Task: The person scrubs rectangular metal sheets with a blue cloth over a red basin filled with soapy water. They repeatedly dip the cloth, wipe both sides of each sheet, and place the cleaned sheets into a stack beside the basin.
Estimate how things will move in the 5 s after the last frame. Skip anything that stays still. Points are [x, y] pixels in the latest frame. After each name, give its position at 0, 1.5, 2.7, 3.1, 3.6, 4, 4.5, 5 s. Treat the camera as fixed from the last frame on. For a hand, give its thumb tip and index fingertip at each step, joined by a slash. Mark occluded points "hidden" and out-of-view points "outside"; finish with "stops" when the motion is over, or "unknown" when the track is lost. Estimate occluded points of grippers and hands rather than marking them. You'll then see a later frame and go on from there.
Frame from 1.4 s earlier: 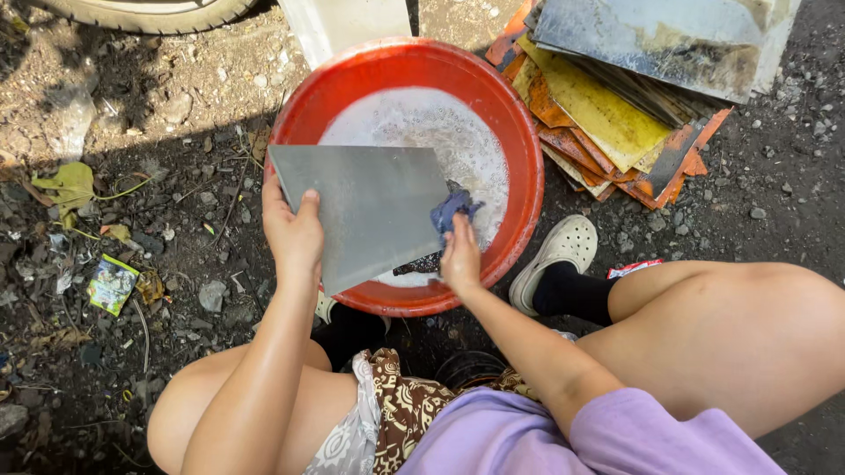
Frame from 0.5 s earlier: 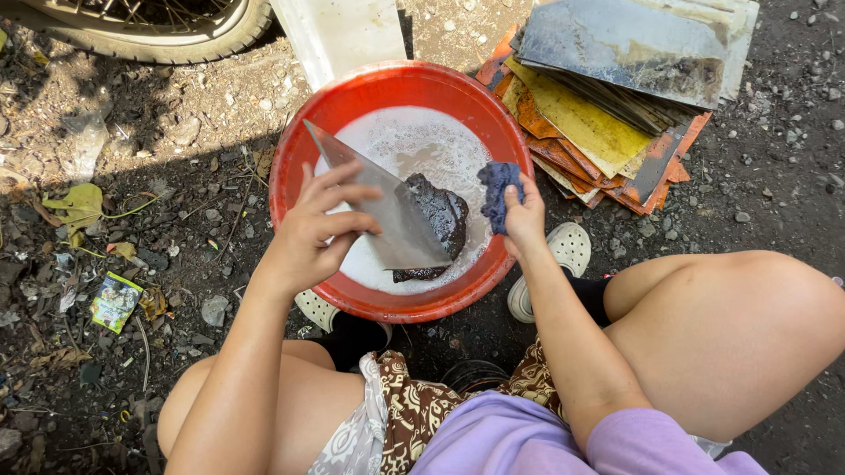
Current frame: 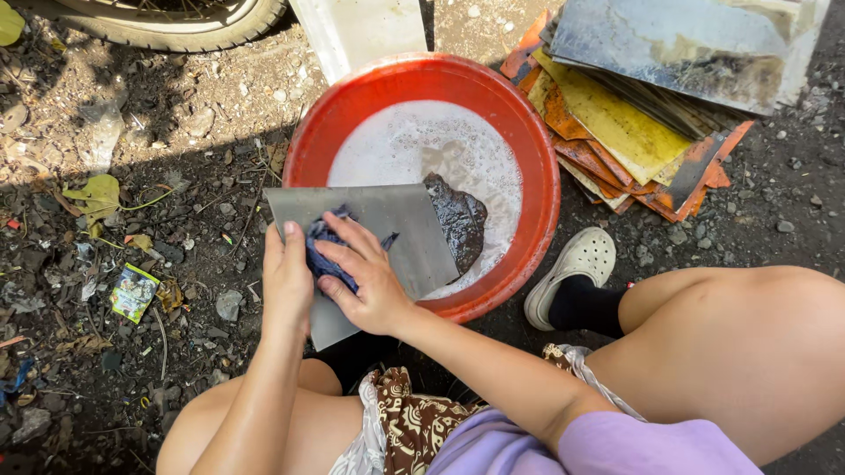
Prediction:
gray metal sheet: [370, 253] [361, 249] [363, 230] [443, 204] [415, 222] [441, 180] [435, 176] [429, 194]
blue cloth: [337, 251] [403, 190] [451, 140] [388, 93] [351, 131] [411, 65] [407, 91] [392, 105]
left hand: [290, 223]/[295, 207] [322, 246]/[295, 209] [306, 249]/[293, 216] [340, 239]/[332, 205] [396, 168]/[395, 160] [399, 147]/[393, 131] [388, 155]/[385, 142] [385, 168]/[379, 153]
right hand: [329, 274]/[327, 240] [407, 174]/[410, 163] [436, 108]/[441, 111] [365, 112]/[396, 92] [336, 142]/[350, 101] [421, 10]/outside [416, 80]/[428, 63] [396, 115]/[408, 92]

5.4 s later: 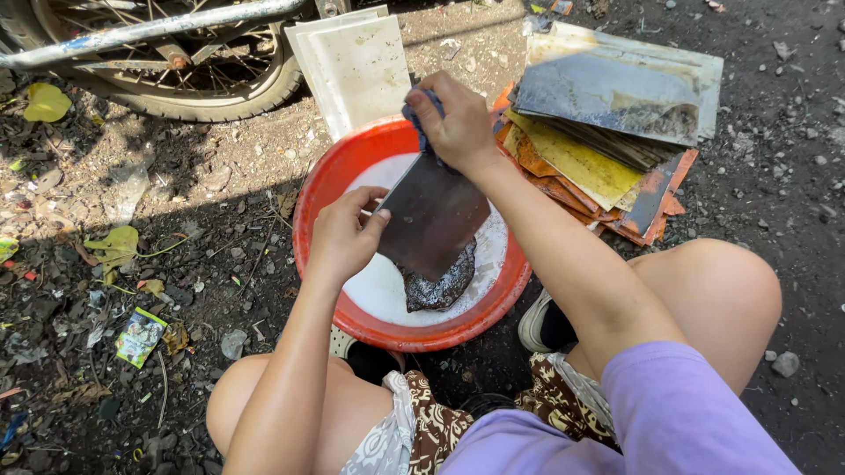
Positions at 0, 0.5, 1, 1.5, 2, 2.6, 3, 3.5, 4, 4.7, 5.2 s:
gray metal sheet: [433, 215] [393, 229] [372, 241] [368, 239] [370, 244] [362, 94] [371, 34] [356, 66] [370, 68] stops
grease-stained metal sheet: [609, 95] [609, 95] [609, 95] [609, 95] [609, 95] [609, 95] [609, 95] [609, 95] [609, 93] [606, 99] [579, 84]
blue cloth: [421, 113] [419, 146] [432, 208] [439, 239] [427, 220] [455, 196] [462, 211] [465, 211] [480, 207] stops
left hand: [385, 215]/[382, 192] [373, 220]/[365, 189] [343, 243]/[324, 209] [331, 245]/[312, 225] [331, 230]/[312, 225] [337, 66]/[336, 57] outside [401, 56]/[398, 33] [516, 117]/[506, 109] [498, 131]/[490, 125] [474, 114]/[470, 106]
right hand: [409, 99]/[419, 95] [445, 121]/[439, 111] [425, 213]/[436, 200] [431, 248]/[439, 232] [422, 229]/[425, 207] [455, 196]/[462, 182] [464, 210]/[472, 198] [464, 211]/[472, 201] [525, 154]/[528, 147] [585, 151]/[590, 146] [580, 145]/[579, 146]

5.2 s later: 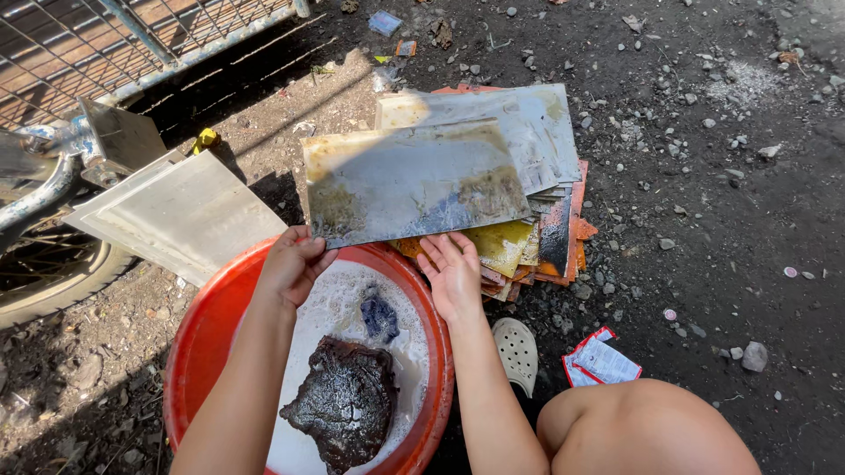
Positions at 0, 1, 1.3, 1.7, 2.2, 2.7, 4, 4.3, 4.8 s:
grease-stained metal sheet: [413, 183] [187, 426] [196, 456] outside outside [212, 469] [221, 457] [234, 462] [226, 446]
blue cloth: [379, 317] [361, 311] [389, 327] [316, 345] outside [271, 390] [267, 435] [320, 413] [317, 405]
left hand: [321, 240]/[315, 233] outside outside outside outside outside outside outside outside
right hand: [446, 238]/[449, 235] [385, 335]/[359, 330] [399, 326]/[390, 317] [316, 337]/[310, 313] [133, 456]/[114, 418] [278, 401]/[274, 354] [265, 456]/[265, 422] [310, 416]/[316, 389] [329, 430]/[323, 402]

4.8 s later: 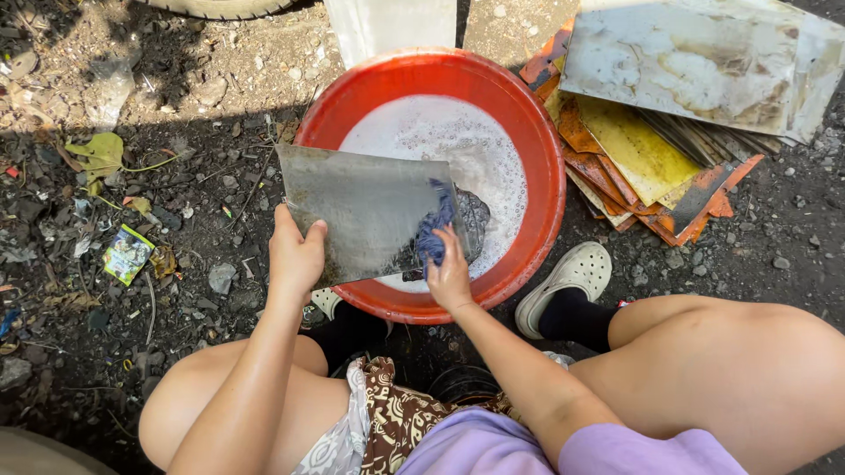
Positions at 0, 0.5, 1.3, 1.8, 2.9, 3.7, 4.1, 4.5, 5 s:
grease-stained metal sheet: [367, 214] [374, 218] [370, 215] [373, 231] [384, 219] [392, 232] [397, 244] [416, 221] [461, 268]
blue cloth: [434, 227] [371, 191] [382, 239] [465, 242] [394, 171] [447, 172] [488, 184] [508, 92] [385, 177]
left hand: [320, 224]/[301, 205] [336, 229]/[310, 204] [337, 226]/[317, 211] [324, 233]/[307, 217] [368, 232]/[345, 175] [365, 245]/[342, 192] [356, 274]/[332, 219] [338, 239]/[303, 221] [439, 210]/[430, 184]
right hand: [430, 255]/[437, 228] [363, 216]/[371, 185] [383, 278]/[388, 241] [460, 269]/[465, 240] [403, 184]/[401, 165] [451, 176]/[458, 162] [489, 142]/[490, 150] [484, 53]/[516, 40] [369, 205]/[395, 168]

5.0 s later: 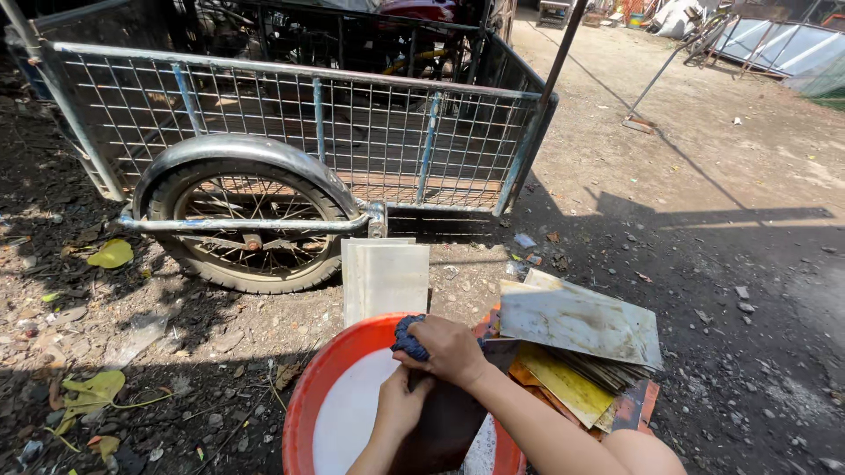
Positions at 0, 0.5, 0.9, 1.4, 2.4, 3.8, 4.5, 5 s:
grease-stained metal sheet: [449, 416] [423, 400] [417, 391] [426, 393] [411, 383] [378, 375] [388, 372] [384, 380]
blue cloth: [409, 338] [422, 313] [454, 330] [456, 324] [433, 316] [451, 383] [449, 357] [377, 350]
left hand: [429, 377]/[423, 360] [410, 349]/[408, 334] [402, 349]/[398, 330] [401, 362]/[402, 348] [401, 354]/[403, 325] [341, 377]/[333, 354] [364, 362]/[356, 347] [362, 359]/[360, 343]
right hand: [397, 355]/[415, 333] [418, 319]/[425, 295] [469, 329]/[453, 307] [461, 329]/[455, 312] [428, 334]/[439, 309] [456, 398]/[449, 373] [449, 368]/[449, 344] [380, 378]/[378, 343]

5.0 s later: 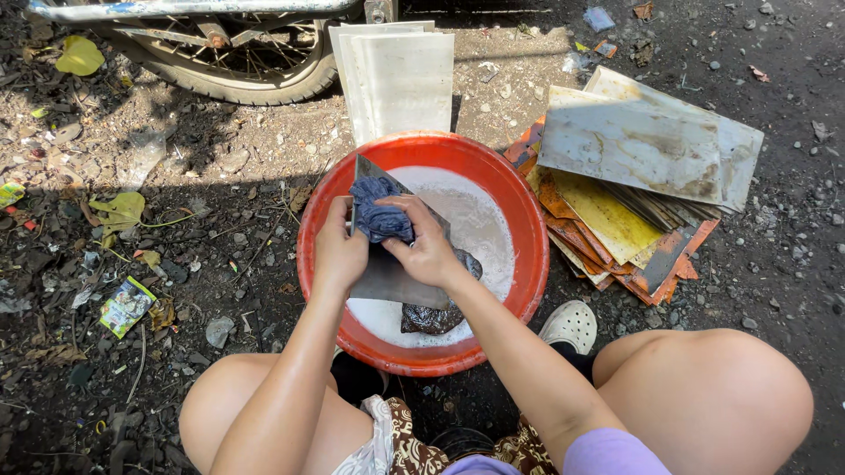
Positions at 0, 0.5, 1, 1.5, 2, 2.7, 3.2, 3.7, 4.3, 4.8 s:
blue cloth: [380, 211] [393, 217] [394, 239] [389, 243] [393, 245] [393, 244] [395, 246] [398, 243] [412, 247] [422, 241]
left hand: [365, 220]/[362, 201] [373, 215]/[366, 201] [367, 224]/[358, 205] [364, 227]/[353, 207] [369, 226]/[358, 206] [368, 226]/[357, 207] [368, 224]/[358, 205] [370, 221]/[358, 202] [381, 221]/[369, 198] [388, 227]/[375, 203]
right hand: [387, 243]/[380, 204] [391, 246]/[392, 207] [391, 267]/[391, 230] [387, 270]/[387, 234] [389, 270]/[391, 236] [390, 270]/[391, 236] [391, 273]/[392, 239] [396, 274]/[396, 240] [405, 272]/[406, 240] [412, 267]/[418, 234]

